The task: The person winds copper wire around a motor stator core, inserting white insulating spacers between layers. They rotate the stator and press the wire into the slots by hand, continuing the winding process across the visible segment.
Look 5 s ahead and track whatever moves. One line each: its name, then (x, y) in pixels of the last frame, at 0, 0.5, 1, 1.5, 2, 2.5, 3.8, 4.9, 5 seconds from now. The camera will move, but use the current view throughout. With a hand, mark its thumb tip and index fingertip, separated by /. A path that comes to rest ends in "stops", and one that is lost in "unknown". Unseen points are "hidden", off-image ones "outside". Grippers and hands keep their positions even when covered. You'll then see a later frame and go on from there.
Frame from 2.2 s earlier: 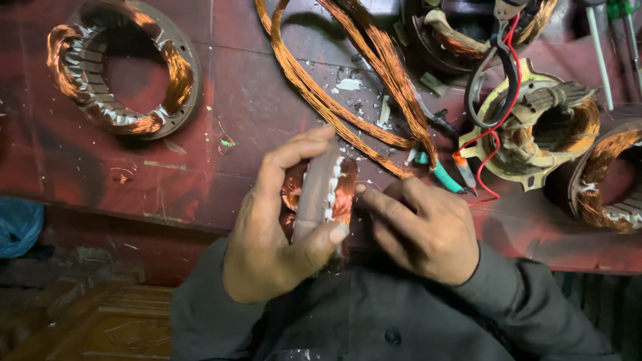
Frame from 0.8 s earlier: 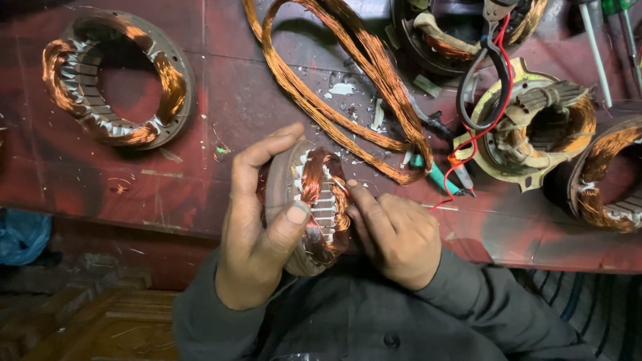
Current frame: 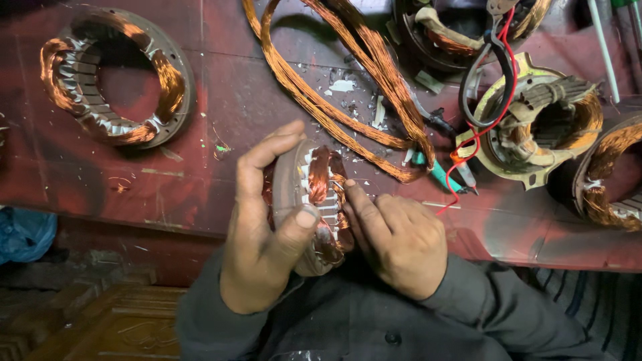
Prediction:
stator core with copper windings: (309, 207) (307, 204) (308, 201) (305, 202) (315, 211) (320, 214) (318, 214) (314, 210) (314, 210)
orange-handled probe with red lead: (340, 187) (338, 185) (339, 181) (376, 190) (356, 167) hidden hidden hidden hidden
left hand: (307, 211)/(287, 143) (297, 204)/(283, 133) (291, 203)/(271, 134) (291, 206)/(276, 136) (331, 229)/(293, 154) (338, 234)/(297, 158) (334, 234)/(298, 159) (331, 227)/(300, 156) (332, 227)/(301, 156)
right hand: (349, 211)/(350, 179) (353, 208)/(347, 178) (360, 218)/(349, 174) (367, 213)/(356, 180) (348, 195)/(347, 176) (350, 197)/(347, 175) (339, 204)/(350, 172) (343, 196)/(346, 174) (340, 199)/(345, 176)

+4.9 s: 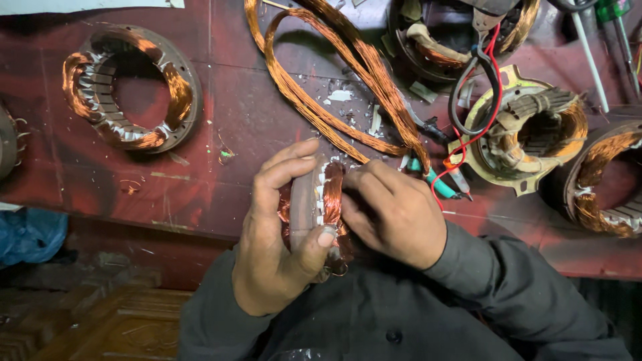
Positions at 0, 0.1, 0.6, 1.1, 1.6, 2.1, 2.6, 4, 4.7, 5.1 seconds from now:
left hand: (330, 231)/(301, 164) (331, 230)/(302, 164) (338, 233)/(306, 166) (337, 232)/(307, 163) (325, 226)/(295, 164) (331, 228)/(298, 165) (344, 247)/(303, 184) (339, 235)/(299, 173) (320, 230)/(287, 170) (323, 229)/(288, 170)
right hand: (343, 202)/(346, 181) (341, 205)/(345, 184) (344, 209)/(354, 187) (339, 205)/(354, 183) (352, 193)/(354, 178) (348, 196)/(353, 184) (351, 183)/(354, 171) (345, 210)/(347, 182) (347, 197)/(353, 191) (376, 187)/(384, 180)

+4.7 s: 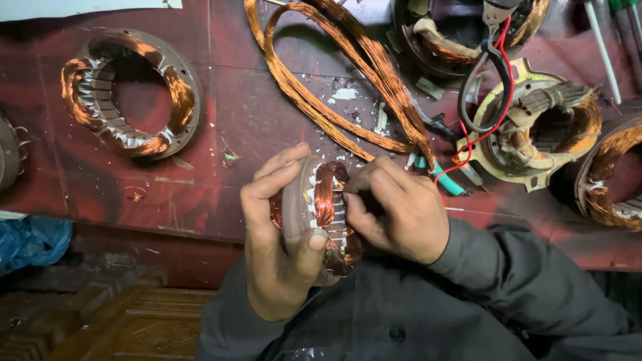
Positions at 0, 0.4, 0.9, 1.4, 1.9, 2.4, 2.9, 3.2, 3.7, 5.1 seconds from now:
stator core with copper windings: (317, 220) (315, 219) (321, 222) (325, 228) (321, 241) (313, 239) (313, 223) (317, 223) (320, 225) (330, 218)
small white insulating strip: hidden (365, 181) (473, 221) (473, 218) (485, 199) stops
left hand: (324, 232)/(289, 171) (327, 231)/(290, 170) (336, 239)/(298, 178) (332, 251)/(301, 177) (333, 274)/(302, 193) (326, 262)/(294, 181) (318, 250)/(291, 175) (328, 251)/(297, 176) (331, 246)/(304, 176) (348, 255)/(303, 176)
right hand: (351, 196)/(357, 190) (380, 185)/(388, 178) (490, 227)/(518, 217) (486, 230)/(506, 225) (475, 236)/(489, 228) (342, 207)/(358, 185) (341, 213)/(348, 187) (344, 211)/(348, 187) (343, 217)/(352, 198) (368, 234)/(357, 210)

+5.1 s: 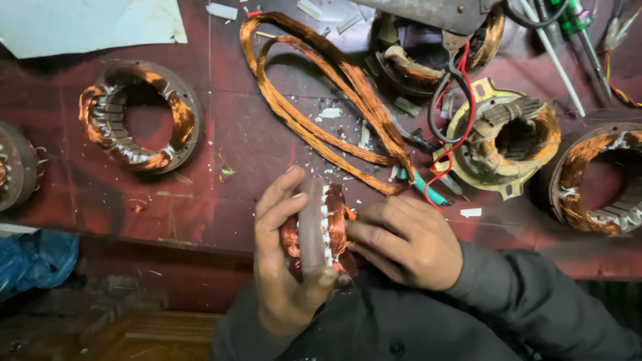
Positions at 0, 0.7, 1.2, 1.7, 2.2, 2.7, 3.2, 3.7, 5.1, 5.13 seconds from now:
left hand: (333, 265)/(294, 196) (309, 236)/(291, 204) (313, 226)/(300, 191) (309, 220)/(297, 185) (315, 220)/(304, 180) (326, 225)/(312, 179) (320, 221)/(309, 177) (326, 218)/(296, 176) (319, 221)/(317, 170) (320, 221)/(317, 170)
right hand: (358, 249)/(346, 227) (344, 236)/(350, 212) (335, 233)/(347, 207) (337, 224)/(349, 202) (340, 225)/(350, 199) (336, 238)/(344, 211) (356, 248)/(357, 224) (350, 227)/(350, 204) (348, 240)/(349, 215) (347, 240)/(348, 215)

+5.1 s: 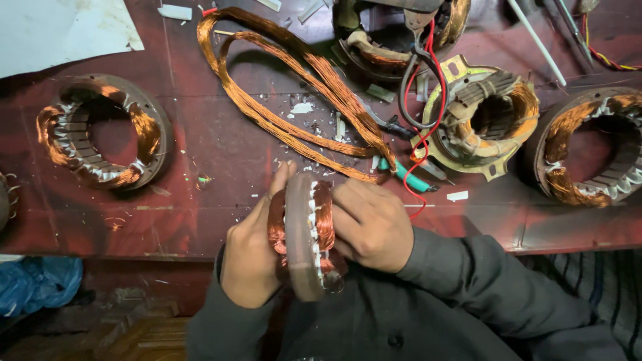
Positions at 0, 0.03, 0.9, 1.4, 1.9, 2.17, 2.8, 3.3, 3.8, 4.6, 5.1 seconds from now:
stator core with copper windings: (304, 236) (303, 237) (303, 235) (298, 235) (298, 238) (300, 231) (300, 238) (307, 239) (296, 237) (300, 246) (290, 244)
left hand: (297, 218)/(287, 166) (298, 219)/(286, 166) (296, 212)/(266, 193) (288, 215)/(277, 186) (297, 219)/(286, 183) (303, 220)/(286, 171) (308, 230)/(296, 182) (307, 237)/(303, 208) (299, 218)/(294, 183) (302, 225)/(282, 204) (286, 215)/(281, 188)
right hand: (329, 235)/(326, 211) (328, 236)/(324, 210) (333, 225)/(330, 199) (327, 233)/(322, 210) (331, 221)/(328, 189) (329, 222)/(327, 189) (334, 223)/(329, 192) (329, 224)/(331, 192) (325, 235)/(320, 215) (332, 237)/(337, 216) (322, 225)/(326, 197)

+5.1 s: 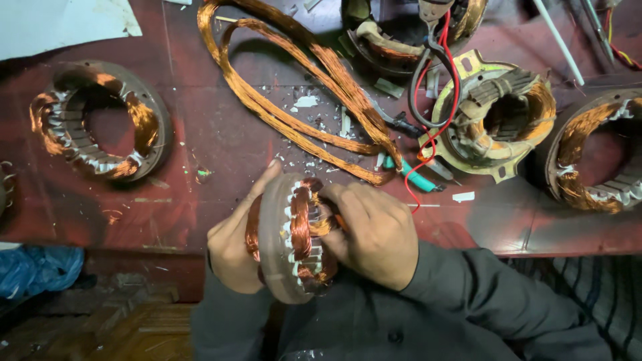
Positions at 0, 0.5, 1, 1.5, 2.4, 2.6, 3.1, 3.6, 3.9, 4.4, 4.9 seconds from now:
stator core with copper windings: (290, 238) (286, 235) (285, 233) (293, 242) (300, 232) (299, 227) stops
left hand: (287, 208)/(282, 181) (290, 212)/(287, 173) (293, 213)/(280, 172) (304, 225)/(305, 191) (303, 206)/(281, 187) (299, 201)/(278, 179) (300, 208)/(280, 175) (305, 210)/(282, 176) (302, 208)/(282, 177) (297, 203)/(283, 177) (297, 201)/(285, 171)
right hand: (323, 219)/(328, 191) (320, 229)/(315, 201) (327, 239)/(321, 224) (328, 236)/(317, 212) (334, 226)/(338, 198) (336, 219)/(334, 184) (329, 219)/(331, 188) (336, 216)/(350, 201) (333, 216)/(340, 197) (334, 219)/(330, 193) (331, 229)/(329, 207)

